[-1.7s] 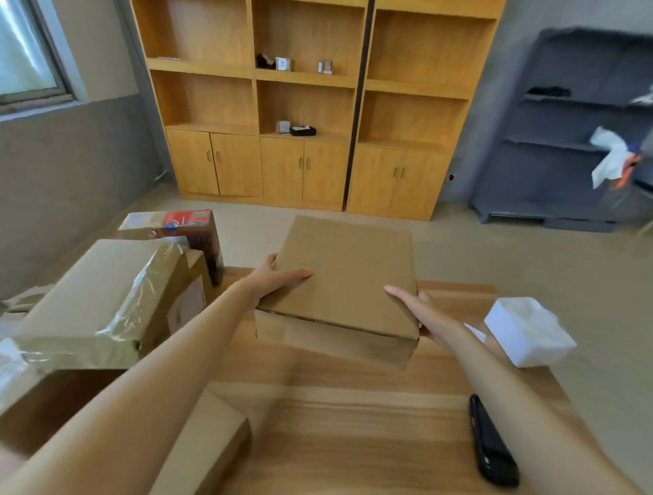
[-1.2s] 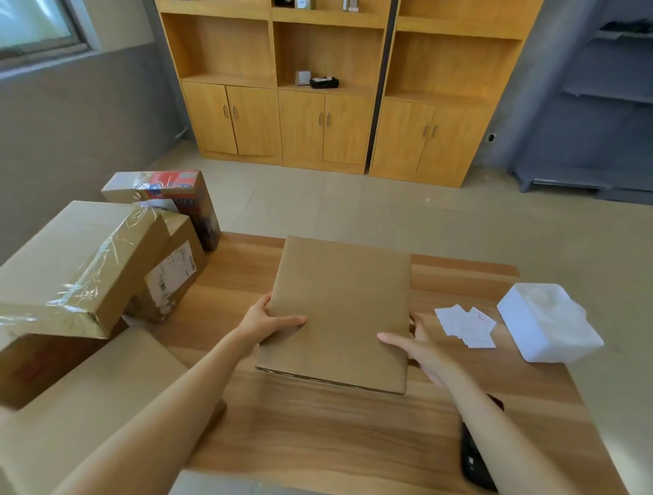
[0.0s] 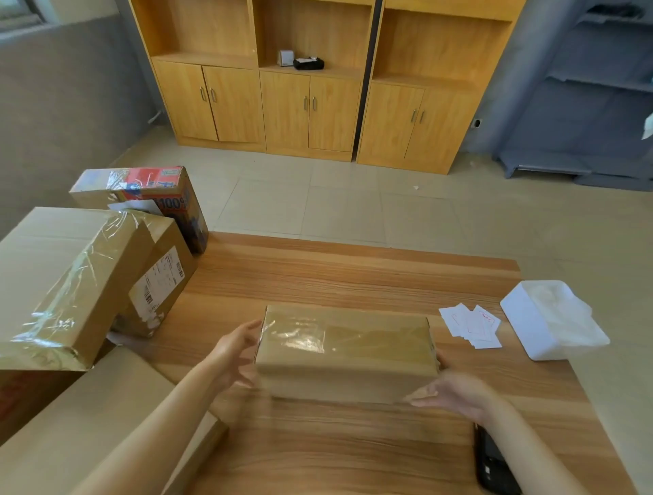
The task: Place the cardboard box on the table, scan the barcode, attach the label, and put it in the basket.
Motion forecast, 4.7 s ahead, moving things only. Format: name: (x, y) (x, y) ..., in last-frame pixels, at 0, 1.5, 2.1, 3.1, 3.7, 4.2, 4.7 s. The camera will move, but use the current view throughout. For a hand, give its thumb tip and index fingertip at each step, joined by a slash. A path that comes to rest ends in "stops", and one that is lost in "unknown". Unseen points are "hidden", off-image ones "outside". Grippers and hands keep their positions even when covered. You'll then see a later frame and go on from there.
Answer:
cardboard box with shipping label: (347, 350) (349, 351) (341, 353) (348, 364) (343, 362) (346, 341) (347, 351)
left hand: (254, 336)/(259, 325) (316, 357)/(288, 309) (315, 357)/(282, 320) (332, 322)/(325, 306) (318, 358)/(278, 360) (338, 306)/(326, 280) (365, 312)/(357, 291)
right hand: (419, 389)/(409, 362) (392, 371)/(401, 329) (378, 371)/(401, 339) (346, 410)/(385, 401) (367, 340)/(384, 332) (364, 376)/(379, 380) (335, 398)/(342, 407)

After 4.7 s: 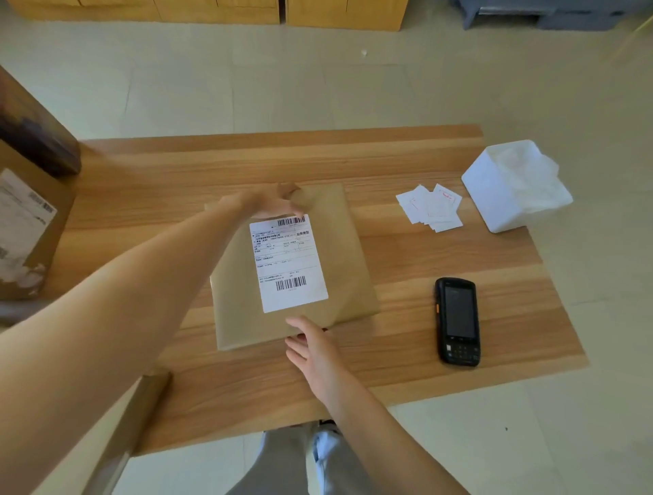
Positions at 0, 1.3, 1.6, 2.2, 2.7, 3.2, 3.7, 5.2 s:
black handheld barcode scanner: (458, 322) (416, 289) (341, 319) (323, 357) (323, 365) (412, 290) (438, 317) (433, 332)
left hand: (308, 217)/(297, 192) (291, 325)/(225, 274) (291, 341)/(226, 277) (287, 339)/(227, 279) (287, 340)/(227, 279) (287, 340)/(226, 279) (288, 338)/(226, 278) (280, 294)/(236, 244)
right hand: (283, 322)/(295, 327) (401, 280)/(393, 283) (333, 325)/(319, 317) (312, 388)/(313, 347) (310, 399)/(311, 357) (391, 312)/(413, 278) (418, 334)/(444, 308) (397, 290)/(422, 262)

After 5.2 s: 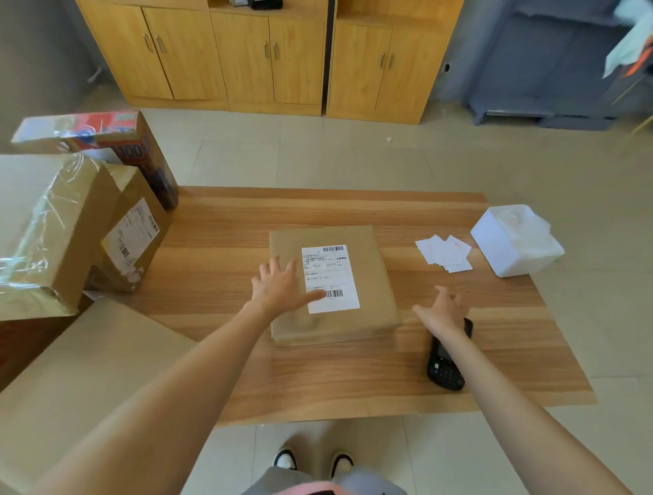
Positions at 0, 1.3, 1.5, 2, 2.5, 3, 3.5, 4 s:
white label with red stamp: hidden (453, 249) (453, 249) (453, 249) (449, 248) (452, 246) (466, 224) (489, 211)
left hand: (326, 294)/(294, 257) (458, 264)/(433, 246) (456, 261)/(432, 245) (450, 267)/(430, 254) (450, 267)/(429, 255) (449, 267)/(429, 253) (445, 229)/(442, 228) (459, 202)/(465, 209)
right hand: (416, 306)/(437, 287) (466, 263)/(468, 252) (455, 262)/(457, 251) (443, 261)/(451, 247) (443, 264)/(452, 241) (454, 251)/(453, 243) (461, 228)/(465, 234) (473, 198)/(470, 207)

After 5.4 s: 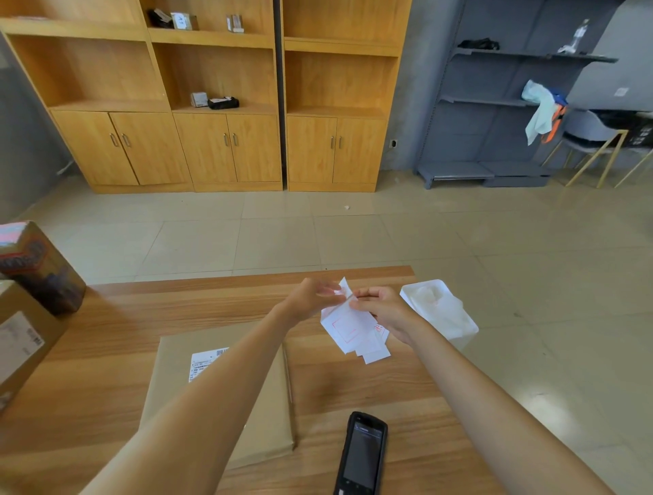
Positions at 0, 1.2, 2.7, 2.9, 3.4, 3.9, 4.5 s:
white label with red stamp: (347, 322) (334, 316) (347, 313) (355, 312) (368, 338) (384, 376) (384, 376)
left hand: (344, 297)/(341, 290) (322, 301)/(325, 298) (343, 294)/(344, 300) (347, 294)/(351, 301) (345, 314)/(352, 311) (338, 316)/(343, 315) (333, 330)/(338, 331)
right hand: (349, 304)/(349, 299) (346, 311)/(368, 282) (362, 305)/(363, 304) (369, 302)/(369, 305) (386, 328)/(382, 331) (393, 350)/(400, 346) (359, 349)/(368, 321)

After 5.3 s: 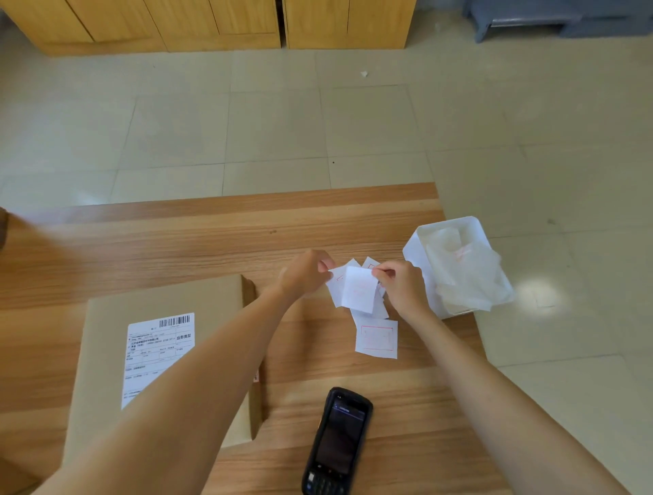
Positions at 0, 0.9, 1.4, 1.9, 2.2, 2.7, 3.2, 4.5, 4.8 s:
white label with red stamp: (359, 289) (321, 310) (299, 325) (285, 340) (282, 338) (289, 341) (295, 335) (311, 327) (310, 326)
left hand: (328, 273)/(331, 267) (298, 278)/(305, 278) (291, 267)/(312, 283) (297, 287)/(302, 286) (301, 285)/(302, 281) (310, 289)/(312, 281) (313, 286)/(317, 277) (319, 283)/(313, 271) (316, 289)/(322, 274)
right hand: (376, 271)/(372, 273) (343, 273)/(350, 280) (324, 263)/(292, 291) (307, 295)/(309, 282) (311, 285)/(307, 287) (315, 281)/(309, 287) (319, 281)/(315, 288) (324, 272)/(322, 280) (315, 286)/(319, 283)

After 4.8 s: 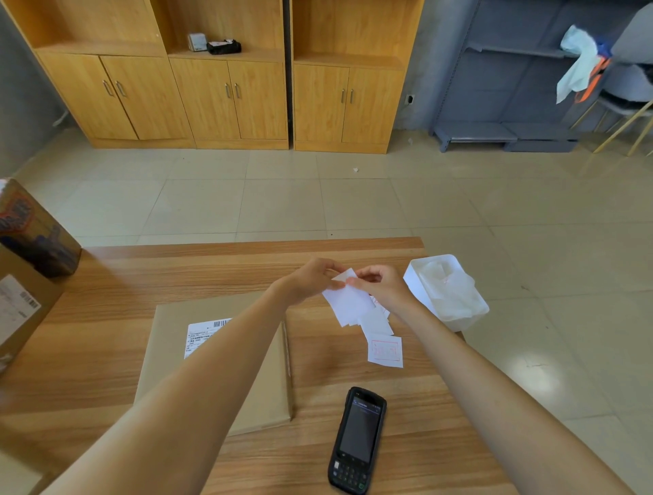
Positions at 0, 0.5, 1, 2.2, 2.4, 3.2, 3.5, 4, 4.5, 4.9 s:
white label with red stamp: (347, 297) (352, 296) (347, 299) (363, 294) (359, 295) (342, 305) (334, 310) (336, 308) (341, 311) (353, 306)
left hand: (346, 283)/(349, 276) (346, 272)/(349, 273) (345, 274)/(348, 273) (348, 291)/(348, 283) (342, 303)/(344, 281) (333, 291)/(333, 291) (336, 292)/(336, 289) (344, 277)/(344, 287) (345, 287)/(343, 287) (348, 285)/(349, 263)
right hand: (346, 279)/(349, 277) (352, 276)/(353, 280) (348, 277)/(349, 276) (364, 271)/(362, 276) (362, 272)/(359, 277) (352, 282)/(349, 292) (348, 287)/(349, 280) (344, 281)/(344, 283) (344, 287)/(345, 285) (348, 287)/(350, 286)

